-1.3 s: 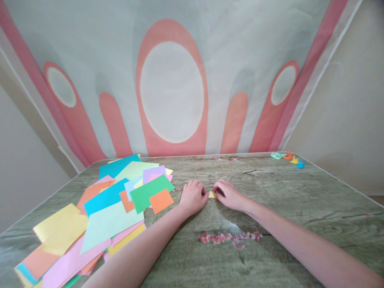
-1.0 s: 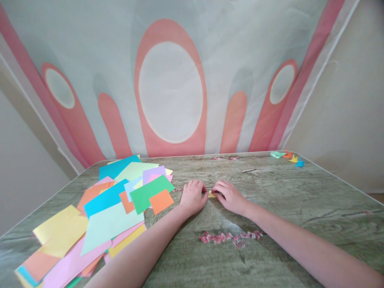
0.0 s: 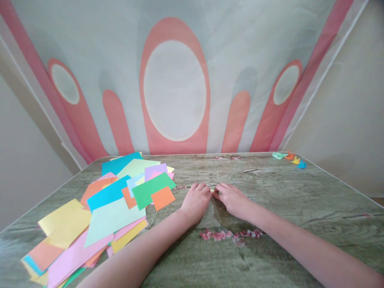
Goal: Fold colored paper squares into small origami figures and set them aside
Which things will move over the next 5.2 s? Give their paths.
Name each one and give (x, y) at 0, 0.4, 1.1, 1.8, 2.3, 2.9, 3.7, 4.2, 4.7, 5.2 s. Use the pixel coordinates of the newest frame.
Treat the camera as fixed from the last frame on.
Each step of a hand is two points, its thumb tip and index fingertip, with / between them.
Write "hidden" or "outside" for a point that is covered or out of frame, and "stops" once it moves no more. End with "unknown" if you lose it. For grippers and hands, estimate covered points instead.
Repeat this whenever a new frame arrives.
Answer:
yellow origami paper boat: (212, 190) (212, 192) (212, 192) (210, 193) (215, 184) (214, 182) (214, 185) (216, 189) (215, 187) (213, 184)
left hand: (210, 198)/(212, 197) (206, 198)/(213, 194) (205, 201)/(214, 195) (209, 195)/(207, 191) (213, 186)/(212, 179) (211, 185)/(211, 188) (213, 185)/(212, 189) (215, 188)/(213, 193) (213, 185)/(214, 188) (211, 181)/(212, 186)
right hand: (217, 197)/(214, 199) (225, 200)/(214, 198) (218, 195)/(218, 196) (213, 195)/(215, 193) (215, 185)/(216, 187) (216, 185)/(220, 190) (217, 185)/(218, 191) (217, 187)/(221, 195) (216, 187)/(223, 197) (216, 187)/(220, 195)

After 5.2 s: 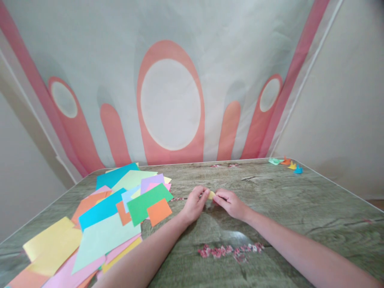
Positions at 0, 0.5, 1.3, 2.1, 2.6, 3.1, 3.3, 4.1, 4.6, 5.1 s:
left hand: (209, 192)/(210, 197) (211, 194)/(209, 199) (211, 195)/(210, 196) (207, 197)/(208, 197) (208, 197)/(208, 194) (210, 200)/(212, 194) (211, 201)/(212, 193) (212, 198)/(212, 192) stops
right hand: (214, 198)/(219, 207) (215, 195)/(220, 203) (216, 195)/(213, 194) (214, 195)/(211, 194) (217, 194)/(213, 191) (217, 195)/(213, 195) stops

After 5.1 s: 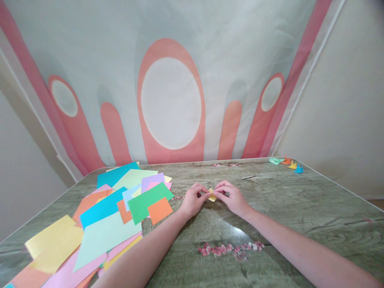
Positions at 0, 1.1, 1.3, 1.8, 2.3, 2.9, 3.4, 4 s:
left hand: (211, 194)/(210, 196) (207, 191)/(207, 192) (209, 192)/(210, 193) (211, 194)/(212, 195) (209, 190)/(209, 192) (206, 192)/(206, 194) (203, 192)/(203, 194) (206, 196)/(207, 188)

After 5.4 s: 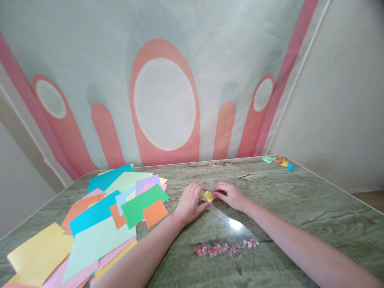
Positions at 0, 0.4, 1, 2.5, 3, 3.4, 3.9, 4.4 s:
yellow origami paper boat: (208, 196) (217, 187) (268, 165) (274, 166) stops
green paper sheet: (143, 204) (143, 204) (143, 204) (143, 204) (143, 204) (143, 204) (144, 203) (129, 173)
left hand: (210, 202)/(208, 192) (203, 193)/(205, 191) (208, 198)/(209, 200) (210, 198)/(210, 200) (206, 197)/(207, 195) (152, 197)/(152, 189) (141, 204)/(138, 198) (125, 176)/(121, 179)
right hand: (213, 195)/(214, 197) (224, 184)/(223, 185) (272, 163)/(272, 164) (274, 156)/(275, 156) (221, 210)/(216, 207) (211, 230)/(203, 226) stops

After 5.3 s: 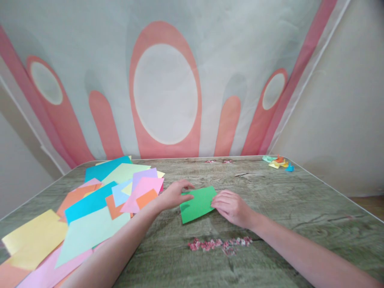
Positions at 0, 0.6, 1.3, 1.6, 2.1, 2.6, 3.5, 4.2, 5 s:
green paper sheet: (198, 204) (206, 204) (204, 200) (203, 202) (202, 204) (203, 204) (203, 204) (202, 200) (203, 196)
left hand: (195, 198)/(195, 190) (197, 202)/(196, 208) (212, 219)/(213, 203) (221, 236)/(215, 208) (219, 234)/(215, 208) (219, 235)/(215, 209) (219, 235)/(215, 208) (214, 224)/(213, 204) (206, 214)/(204, 198)
right hand: (218, 207)/(211, 209) (218, 201)/(213, 198) (215, 198)/(211, 198) (216, 198)/(211, 198) (216, 202)/(211, 199) (218, 210)/(215, 198) (217, 210)/(216, 199) (216, 208)/(212, 200) (217, 203)/(212, 196)

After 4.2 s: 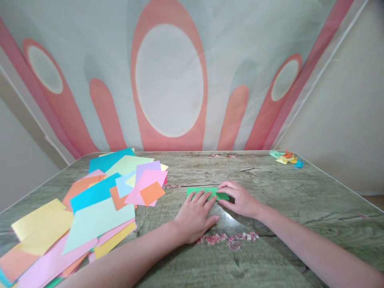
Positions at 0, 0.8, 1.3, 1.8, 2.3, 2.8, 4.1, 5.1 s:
left hand: (219, 218)/(218, 198) (210, 208)/(208, 192) (211, 208)/(209, 192) (210, 206)/(208, 194) (211, 208)/(208, 194) (212, 209)/(208, 193) (209, 207)/(208, 198) (185, 202)/(184, 202)
right hand: (221, 202)/(217, 194) (222, 197)/(217, 190) (222, 196)/(216, 192) (219, 199)/(214, 194) (215, 207)/(208, 197) (223, 203)/(215, 199) (224, 201)/(214, 196) (228, 197)/(221, 200)

